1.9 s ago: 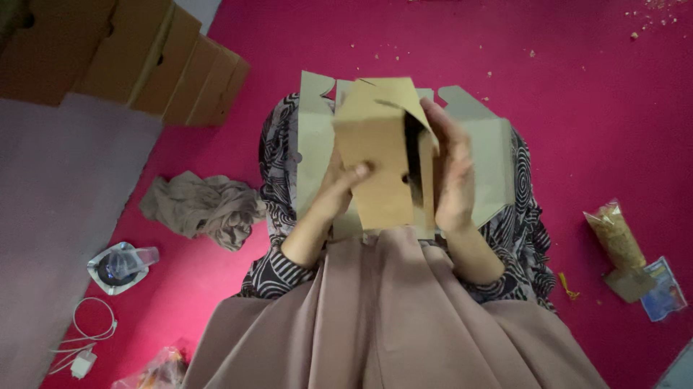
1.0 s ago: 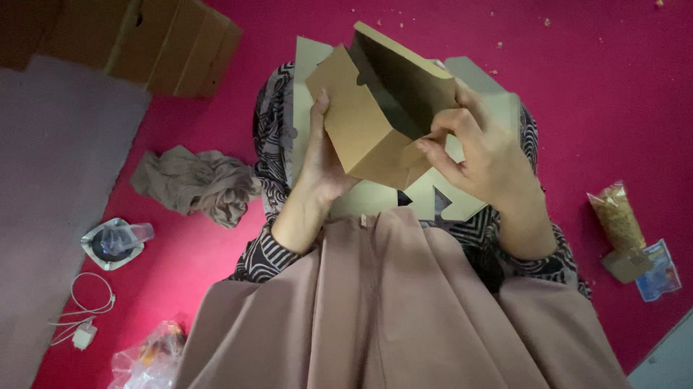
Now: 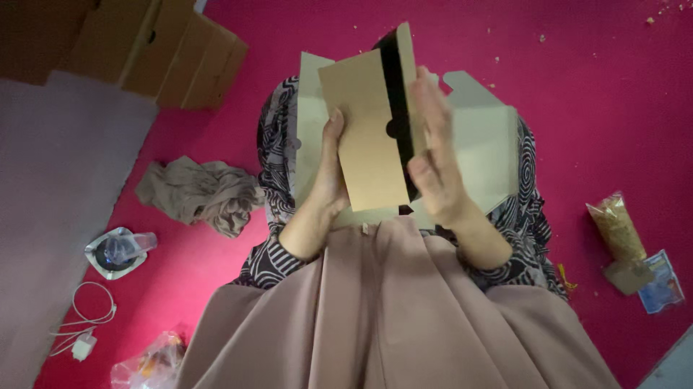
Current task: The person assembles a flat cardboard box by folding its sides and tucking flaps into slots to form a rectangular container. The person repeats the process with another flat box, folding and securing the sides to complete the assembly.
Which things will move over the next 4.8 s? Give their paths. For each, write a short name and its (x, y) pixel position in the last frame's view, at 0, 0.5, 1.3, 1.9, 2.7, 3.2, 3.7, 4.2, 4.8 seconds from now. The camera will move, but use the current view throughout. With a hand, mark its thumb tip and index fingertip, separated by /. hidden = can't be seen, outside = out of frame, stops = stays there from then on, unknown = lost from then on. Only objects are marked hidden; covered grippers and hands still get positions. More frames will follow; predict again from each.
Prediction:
brown folded cardboard box: (371, 124) (366, 126) (398, 145) (406, 147) (383, 118) (369, 111) (362, 102) (394, 109) (392, 110)
left hand: (333, 111)/(382, 107) (334, 120)/(375, 113) (383, 163)/(373, 99) (383, 162)/(367, 97) (349, 108)/(394, 105) (336, 102)/(378, 98) (335, 98)/(367, 91) (374, 122)/(342, 64) (373, 123)/(346, 69)
right hand: (418, 163)/(422, 93) (400, 189)/(418, 88) (433, 145)/(449, 67) (442, 135)/(446, 77) (427, 140)/(414, 72) (420, 148)/(400, 105) (425, 141)/(410, 100) (441, 107)/(446, 65) (431, 121)/(454, 54)

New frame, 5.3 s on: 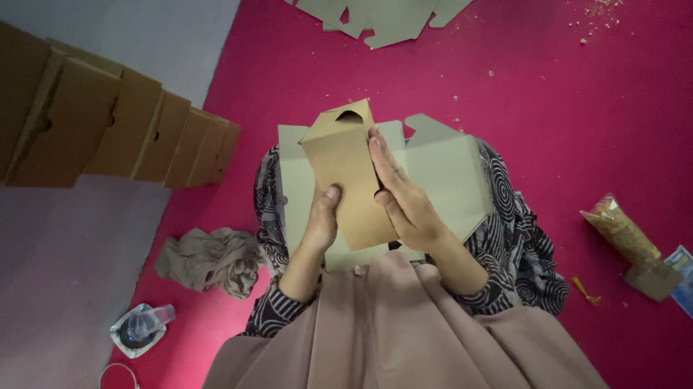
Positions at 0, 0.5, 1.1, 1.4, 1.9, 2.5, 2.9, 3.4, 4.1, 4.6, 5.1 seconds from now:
brown folded cardboard box: (350, 175) (372, 160) (346, 138) (344, 150) (338, 160) (356, 173) (368, 185) (274, 176) (187, 244) (181, 275) (167, 222)
left hand: (333, 187)/(334, 158) (378, 197)/(324, 150) (331, 177)/(289, 138) (345, 192)/(308, 150) (349, 207)/(283, 152) (362, 217)/(312, 167) (350, 211)/(324, 168) (242, 206)/(229, 198) (185, 277)/(197, 271) (180, 307)/(188, 315) (177, 235)/(167, 248)
right hand: (376, 189)/(376, 140) (359, 188)/(359, 136) (392, 179)/(408, 120) (383, 204)/(407, 127) (383, 194)/(405, 142) (383, 195)/(385, 156) (404, 186)/(412, 125) (395, 171)/(386, 140) (405, 156)/(394, 149) stops

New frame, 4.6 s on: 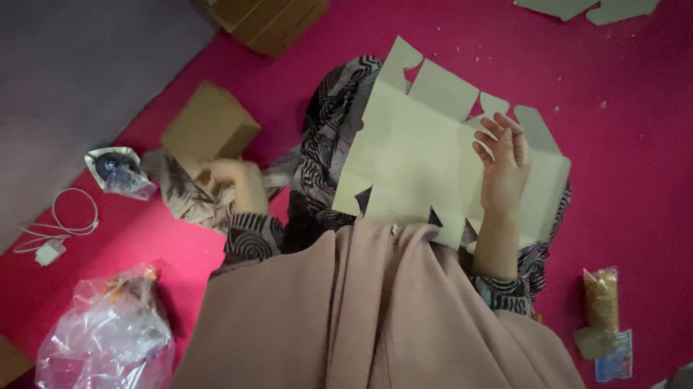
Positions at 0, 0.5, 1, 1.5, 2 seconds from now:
brown folded cardboard box: (210, 130) (218, 67) (221, 78) stops
left hand: (194, 161)/(195, 172) (219, 87)/(200, 96) (305, 95)/(296, 78) (375, 115)/(365, 83) (371, 112)/(365, 83)
right hand: (508, 130)/(499, 118) (506, 131)/(497, 121) (506, 142)/(500, 132) (546, 177)/(581, 164) (505, 171)/(540, 151)

